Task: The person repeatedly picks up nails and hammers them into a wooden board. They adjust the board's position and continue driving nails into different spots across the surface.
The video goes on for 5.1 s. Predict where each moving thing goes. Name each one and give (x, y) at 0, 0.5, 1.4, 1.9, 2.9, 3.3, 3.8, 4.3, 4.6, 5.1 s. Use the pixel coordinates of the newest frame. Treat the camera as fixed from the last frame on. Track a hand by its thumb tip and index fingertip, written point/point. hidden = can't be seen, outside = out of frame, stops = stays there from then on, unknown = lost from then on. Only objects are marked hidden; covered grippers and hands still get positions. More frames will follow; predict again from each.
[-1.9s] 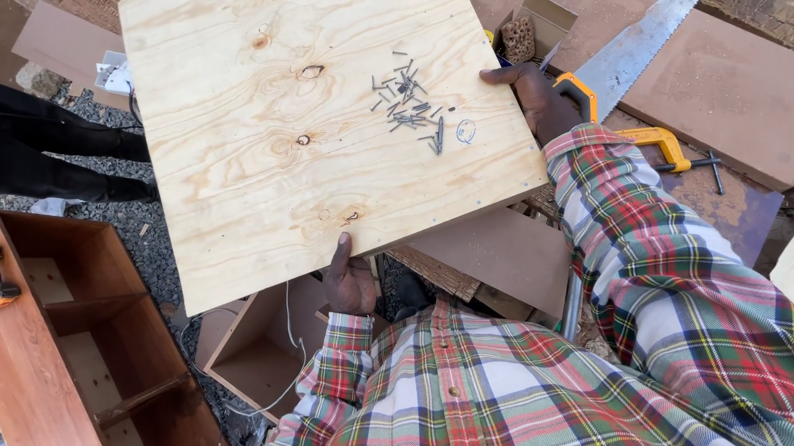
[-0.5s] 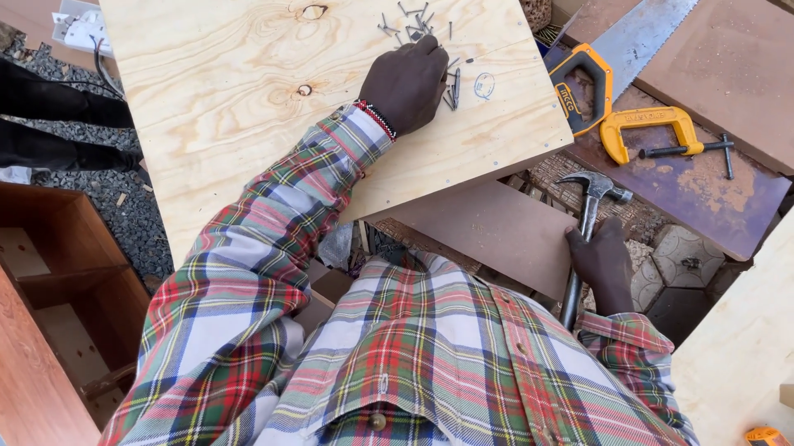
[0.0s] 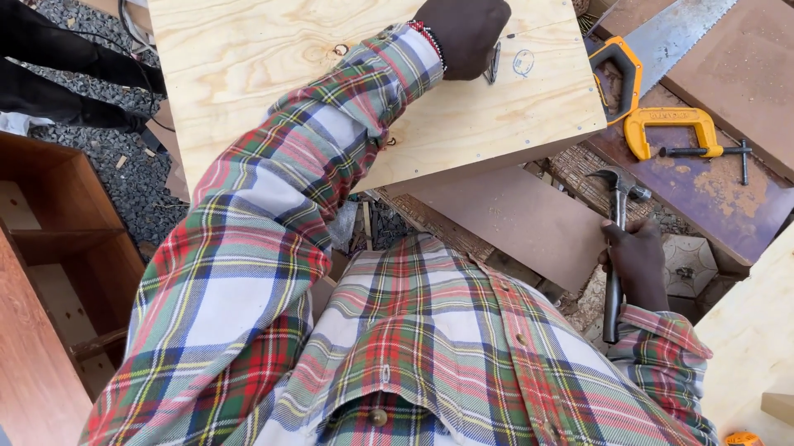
plywood board: (366, 81) (366, 81) (366, 81) (366, 81) (366, 81) (366, 81) (376, 104) (379, 105) stops
claw hammer: (617, 229) (666, 227) (393, 188) (367, 171) (380, 169) (385, 159) (390, 163) (383, 167) stops
small steel nail: hidden (383, 121) (379, 149) (377, 150) (377, 152) (372, 151) (372, 151) (372, 151) (372, 151) hidden
left hand: (476, 42)/(478, 39) (379, 118)/(386, 119) (377, 149)/(382, 147) (376, 150)/(379, 148) (374, 154)/(377, 151) (358, 178)/(360, 152) (362, 181)/(373, 228) (365, 178)/(372, 201) (367, 173)/(367, 184) (369, 165)/(359, 162)
right hand: (604, 223)/(624, 232) (672, 237)/(665, 245) (434, 194)/(437, 205) (406, 180)/(424, 177) (412, 186)/(435, 178) (421, 166)/(433, 172) (426, 172)/(436, 174) (413, 178)/(430, 168) (418, 177)/(428, 167) (411, 176)/(429, 167)

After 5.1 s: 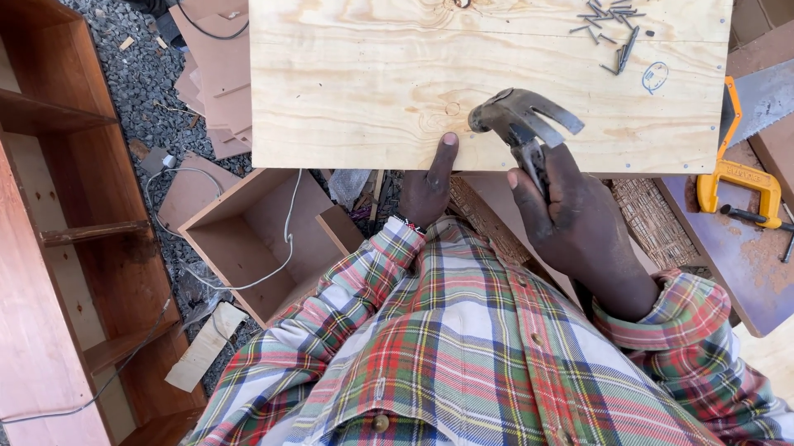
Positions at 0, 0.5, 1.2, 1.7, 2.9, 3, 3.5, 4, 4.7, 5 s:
plywood board: (486, 77) (486, 69) (495, 55) (497, 48) stops
claw hammer: (531, 161) (529, 156) (635, 191) (635, 208) (642, 205) (640, 204) (612, 135) (549, 40) (543, 30) (567, 29)
left hand: (449, 140)/(433, 132) (448, 138)/(427, 115) (433, 136)/(433, 123) (585, 50)/(601, 32) (478, 2)/(483, 5) (481, 7)/(483, 9) (479, 5)/(480, 10) (480, 9)/(481, 5) (478, 11)/(476, 11) (480, 12)/(476, 13)
right hand: (512, 171)/(528, 166) (518, 168)/(532, 161) (615, 195)/(623, 202) (615, 211)/(626, 213) (619, 208)/(625, 220) (618, 205)/(625, 215) (590, 132)/(597, 154) (526, 34)/(555, 53) (526, 26)/(553, 30) (537, 5)/(570, 28)

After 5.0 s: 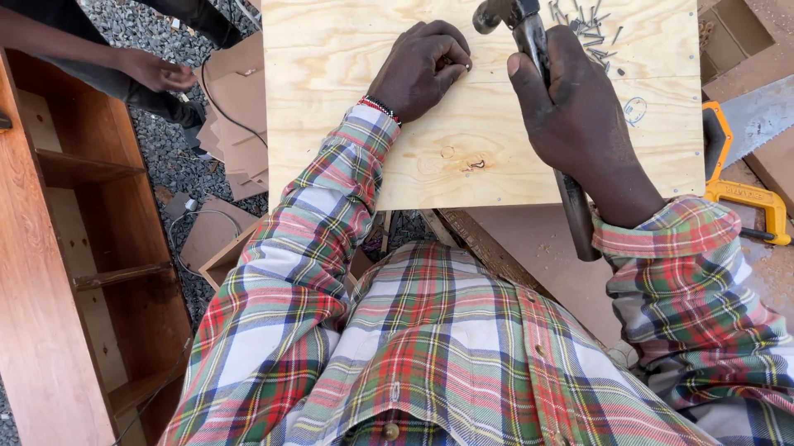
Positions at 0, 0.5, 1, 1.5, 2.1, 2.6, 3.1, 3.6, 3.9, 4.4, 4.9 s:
plywood board: (481, 93) (481, 93) (478, 88) (475, 90) (481, 95) (484, 92) (491, 91) (485, 107) (483, 109) (468, 87) (468, 87)
claw hammer: (541, 81) (536, 96) (533, 103) (533, 99) (525, 99) (521, 95) (526, 94) (524, 95) (536, 104) (655, 156) (665, 144)
left hand: (466, 65)/(463, 66) (455, 79)/(463, 62) (450, 209)/(435, 223) (452, 205)/(439, 217) (421, 206)/(415, 215) (417, 206)/(412, 214) (417, 204)/(413, 210) (451, 211)/(444, 218) (451, 219)/(444, 224) (489, 235)/(507, 252) (577, 42)/(559, 34)
right hand: (512, 63)/(545, 79) (511, 78)/(534, 98) (518, 89)/(516, 113) (515, 85)/(519, 107) (507, 95)/(535, 107) (506, 100)/(530, 104) (511, 102)/(537, 101) (512, 86)/(540, 80) (518, 108)/(546, 111) (641, 124)/(639, 134) (648, 126)/(649, 133)

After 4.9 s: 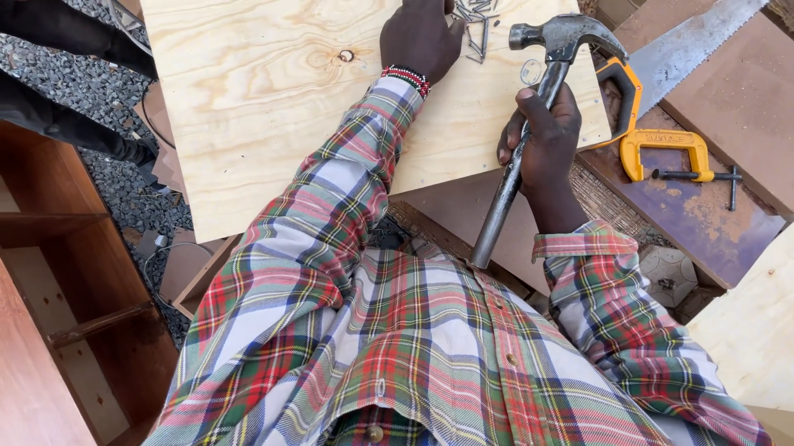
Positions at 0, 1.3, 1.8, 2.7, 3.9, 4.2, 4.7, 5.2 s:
claw hammer: (541, 105) (524, 108) (507, 97) (374, 1) outside outside outside outside
small steel nail: hidden outside outside outside (345, 3) (346, 6) stops
left hand: (464, 21)/(446, 16) outside outside outside (346, 10)/(339, 3) (346, 11)/(338, 4) (347, 13)/(341, 7) (341, 16)/(342, 5)
right hand: (521, 91)/(527, 98) (505, 96)/(515, 105) (486, 93)/(494, 102) outside/(384, 13) outside/(379, 1) outside/(381, 8) outside outside

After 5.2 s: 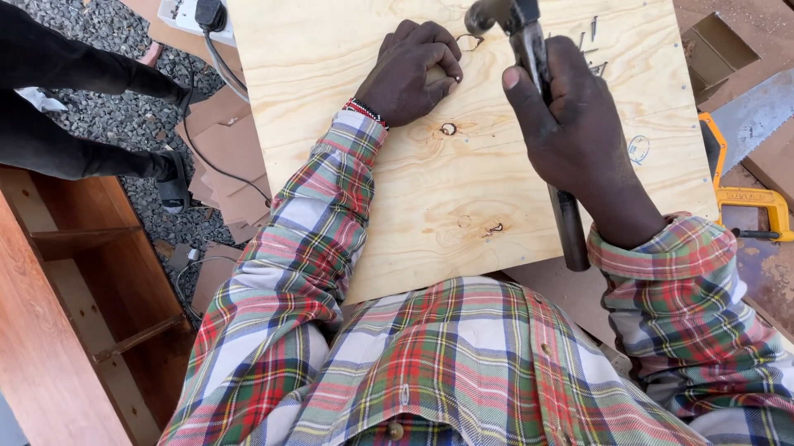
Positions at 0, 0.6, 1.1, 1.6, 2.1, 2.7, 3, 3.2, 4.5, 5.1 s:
claw hammer: (538, 84) (544, 78) (529, 84) (532, 147) (576, 233) (588, 258) (585, 259) (585, 260) (551, 230) (525, 218)
small steel nail: (458, 81) hidden hidden hidden hidden (461, 172) (474, 185) (473, 184) (480, 185) hidden
left hand: (451, 84)/(455, 76) (430, 82)/(461, 60) (429, 82)/(462, 60) (460, 24)/(459, 2) (490, 2)/outside (459, 174)/(470, 160) (471, 184)/(479, 181) (471, 183)/(479, 181) (481, 186)/(485, 183) (478, 205)/(486, 154)
right hand: (511, 72)/(537, 89) (510, 84)/(535, 85) (507, 82)/(539, 93) (515, 157)/(539, 156) (557, 229)/(568, 236) (567, 262)/(581, 269) (563, 264)/(579, 271) (563, 264)/(578, 272) (529, 239)/(544, 195) (516, 235)/(539, 220)

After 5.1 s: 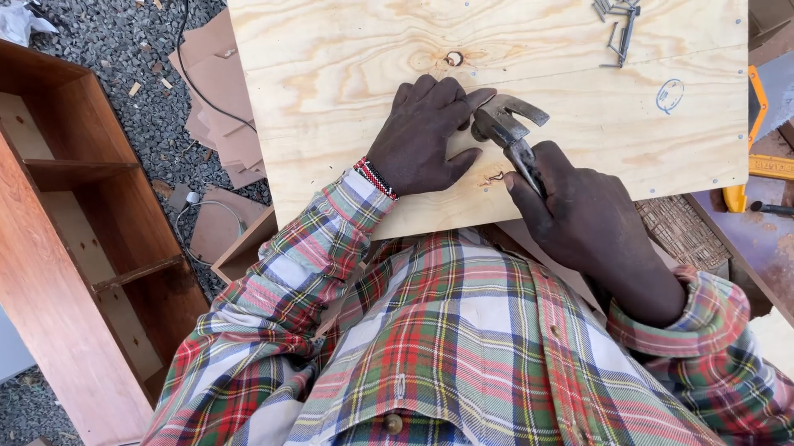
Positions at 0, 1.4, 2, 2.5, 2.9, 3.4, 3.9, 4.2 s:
plywood board: (494, 102) (494, 102) (494, 102) (494, 102) (494, 102) (496, 0) (481, 39) (474, 18)
claw hammer: (525, 164) (553, 187) (615, 293) (608, 263) (596, 265) stops
pile of nails: (619, 17) (619, 17) (619, 17) outside outside (594, 7) stops
left hand: (477, 152)/(491, 92) (474, 165)/(492, 90) (481, 118)/(487, 96) outside outside (484, 175)/(495, 192) (412, 215)/(419, 183) (373, 173)/(359, 145)
right hand: (513, 185)/(541, 170) (537, 202)/(559, 195) (599, 295)/(592, 273) (601, 270)/(589, 243) (709, 220)/(703, 209) outside outside outside

